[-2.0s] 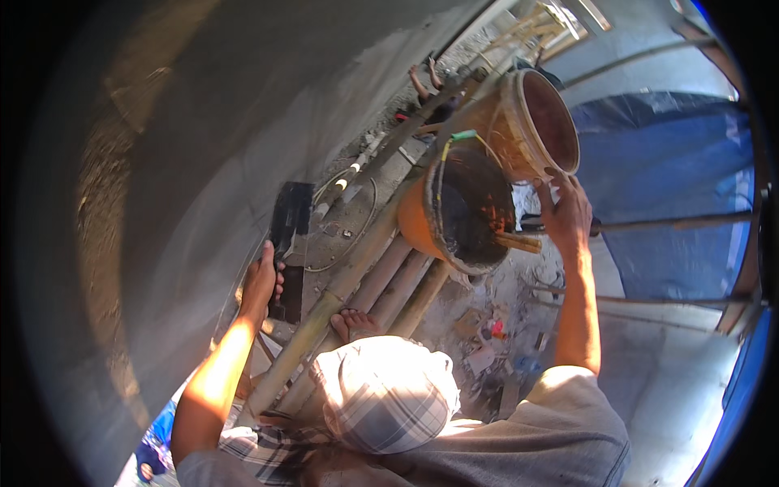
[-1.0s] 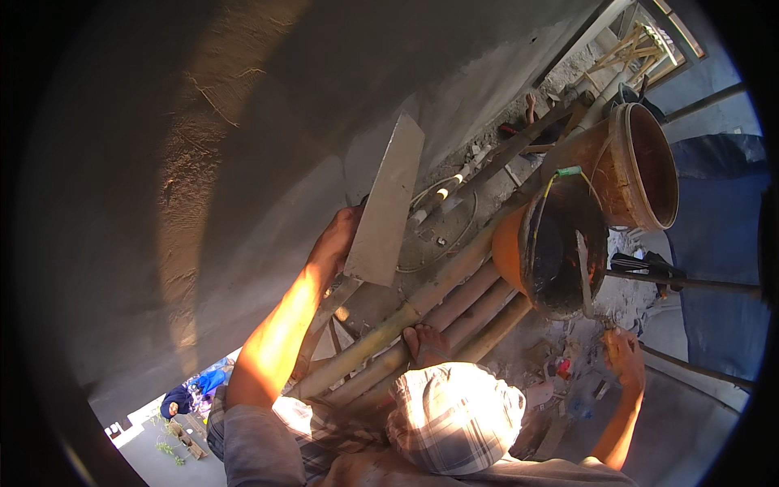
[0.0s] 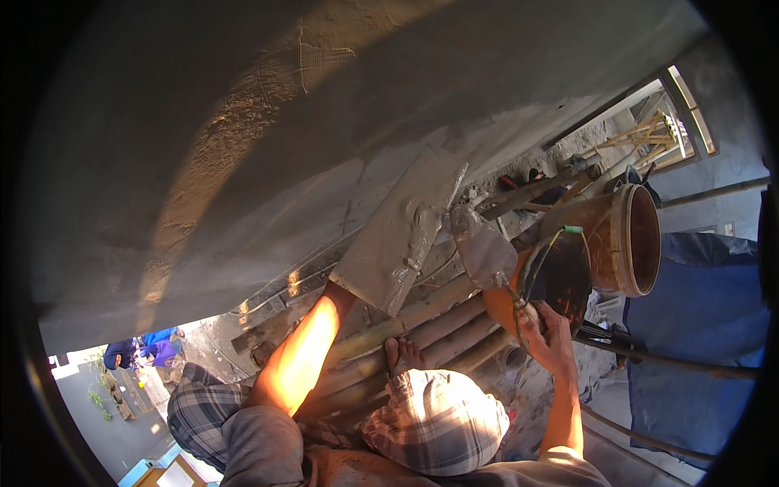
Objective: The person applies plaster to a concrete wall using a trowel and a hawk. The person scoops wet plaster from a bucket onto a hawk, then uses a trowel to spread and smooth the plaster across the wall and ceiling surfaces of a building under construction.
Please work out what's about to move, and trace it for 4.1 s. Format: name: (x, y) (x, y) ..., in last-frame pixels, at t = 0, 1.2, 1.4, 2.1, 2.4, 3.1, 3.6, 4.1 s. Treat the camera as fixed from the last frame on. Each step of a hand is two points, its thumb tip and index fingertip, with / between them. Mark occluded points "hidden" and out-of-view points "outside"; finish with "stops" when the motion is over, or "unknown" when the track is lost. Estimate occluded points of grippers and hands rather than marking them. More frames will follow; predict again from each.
rectangular steel plastering trowel with black handle: (399, 231) (421, 221) (435, 239) (501, 221) (501, 225) (533, 251) (496, 219) (487, 226)
pointed trowel with wooden handle: (493, 265) (505, 322) (576, 318) (536, 301) (536, 310) (526, 346) (509, 328) (528, 327)
small orange plaster bucket with green handle grip: (542, 286) (542, 286) (542, 286) (542, 286) (542, 286) (552, 310) (540, 292) (545, 294)
left hand: (380, 223)/(401, 218) (409, 239)/(423, 234) (425, 243)/(436, 239) (501, 245)/(510, 228) (488, 211)/(509, 222) (523, 249)/(532, 256) (493, 214)/(510, 226) (460, 249)/(467, 246)
right hand: (522, 318)/(528, 318) (499, 370)/(520, 353) (571, 362)/(586, 352) (555, 312)/(558, 300) (555, 326)/(557, 309) (539, 354)/(543, 345) (541, 354)/(536, 363) (548, 359)/(541, 373)

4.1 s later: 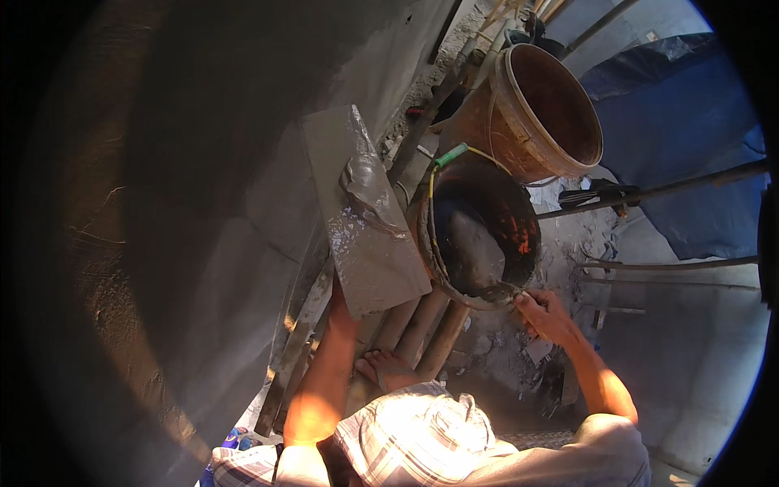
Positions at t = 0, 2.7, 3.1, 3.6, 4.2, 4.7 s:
rectangular steel plastering trowel with black handle: (360, 209) (140, 433) (190, 458) (177, 399) (161, 410) (82, 401)
left hand: (345, 255)/(357, 240) (159, 454)/(148, 434) (203, 462)/(195, 447) (185, 407)/(188, 395) (170, 416)/(176, 402) (225, 450)/(224, 443)

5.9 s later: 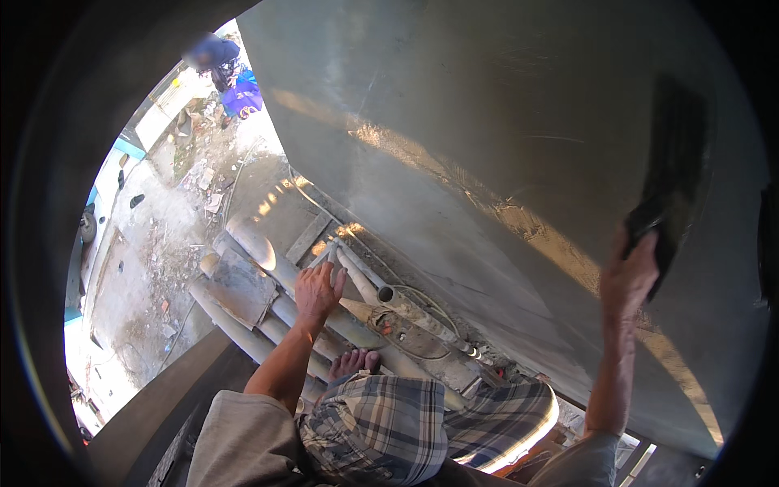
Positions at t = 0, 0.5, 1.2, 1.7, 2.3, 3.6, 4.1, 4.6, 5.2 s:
rectangular steel plastering trowel with black handle: (669, 183) (417, 144) (413, 153) (541, 66) (454, 198) (496, 229) (608, 242) (517, 232) (724, 295)
right hand: (613, 228)/(622, 221) (413, 170)/(424, 166) (407, 169)/(412, 168) (512, 108)/(523, 116) (455, 220)/(460, 211) (496, 258)/(503, 251) (589, 280)/(592, 271) (508, 255)/(517, 251) (680, 314)/(686, 307)

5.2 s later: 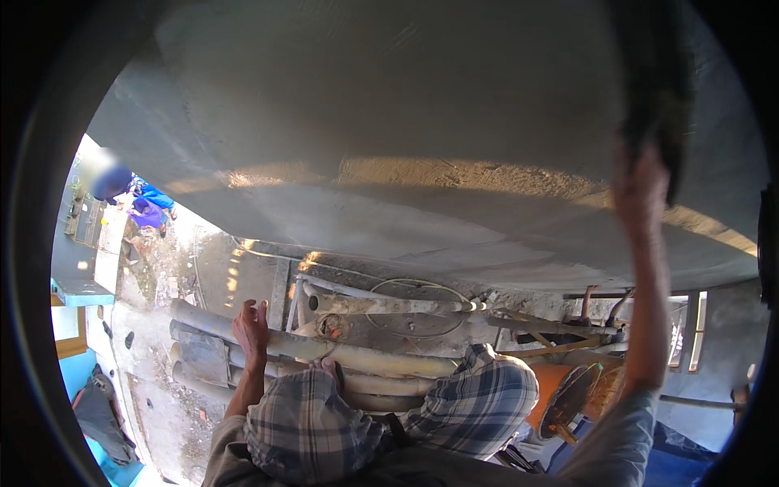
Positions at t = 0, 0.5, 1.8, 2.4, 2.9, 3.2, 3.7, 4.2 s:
rectangular steel plastering trowel with black handle: (655, 91) (434, 202) (736, 232) (521, 295) (518, 320) (537, 312) (574, 340) (578, 367)
pointed trowel with wooden handle: (555, 425) (555, 425) (555, 425) (555, 425) (546, 427) (543, 428) (546, 406) (545, 416)
left hand: (260, 305)/(253, 305) (221, 383)/(215, 378) (538, 251)/(517, 246) (517, 306)/(505, 309) (520, 317)/(505, 322) (536, 314)/(531, 317) (571, 337)/(569, 338) (577, 368)/(572, 370)
right hand: (610, 149)/(615, 137) (449, 226)/(451, 217) (718, 227)/(715, 235) (536, 360)/(547, 354) (545, 437)/(552, 435) (543, 439)/(543, 440) (550, 417)/(553, 415) (531, 438)/(543, 430)

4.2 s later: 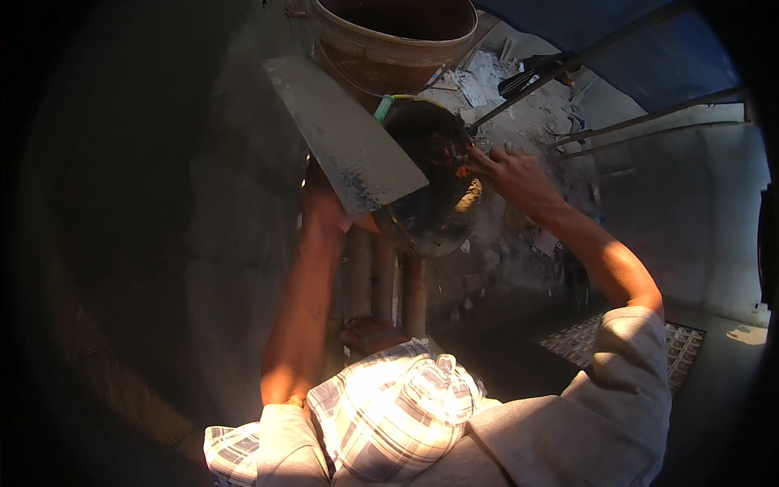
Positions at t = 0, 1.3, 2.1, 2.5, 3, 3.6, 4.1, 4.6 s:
rectangular steel plastering trowel with black handle: (344, 136) (260, 162) (316, 164) (306, 163) (293, 182) (158, 252) (143, 414) outside
pointed trowel with wooden handle: (448, 152) (402, 197) (348, 150) (235, 183) (419, 95) hidden hidden hidden
small orange plaster bucket with green handle grip: (420, 179) (376, 185) stops
left hand: (343, 147)/(352, 141) (264, 169)/(271, 162) (344, 191)/(338, 170) (347, 182)/(330, 163) (289, 218)/(296, 191) (191, 264)/(191, 242) (165, 404)/(155, 386) outside
right hand: (483, 181)/(474, 157) (452, 229)/(450, 232) (458, 233)/(455, 190) (390, 241)/(375, 181) (521, 149)/(516, 160) (460, 141)/(461, 124) (297, 144)/(308, 109) (170, 415)/(147, 415)

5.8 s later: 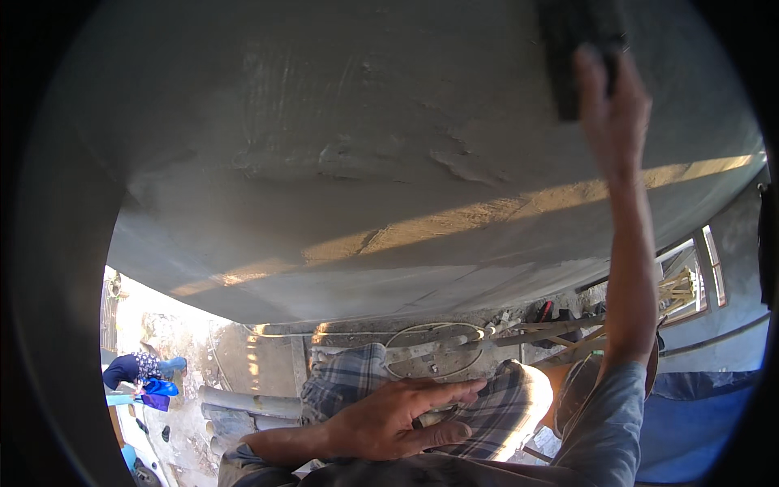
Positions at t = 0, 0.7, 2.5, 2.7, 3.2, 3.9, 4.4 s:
rectangular steel plastering trowel with black handle: (584, 43) (607, 58) (261, 144) hidden hidden (405, 211) hidden
left hand: (463, 427)/(473, 371) (477, 403)/(477, 355) (392, 344)/(379, 323) (289, 479)/(276, 455) outside unknown
right hand: (566, 65)/(580, 62) (591, 93)/(611, 94) (303, 185)/(291, 170) (111, 32)/(124, 9) unknown

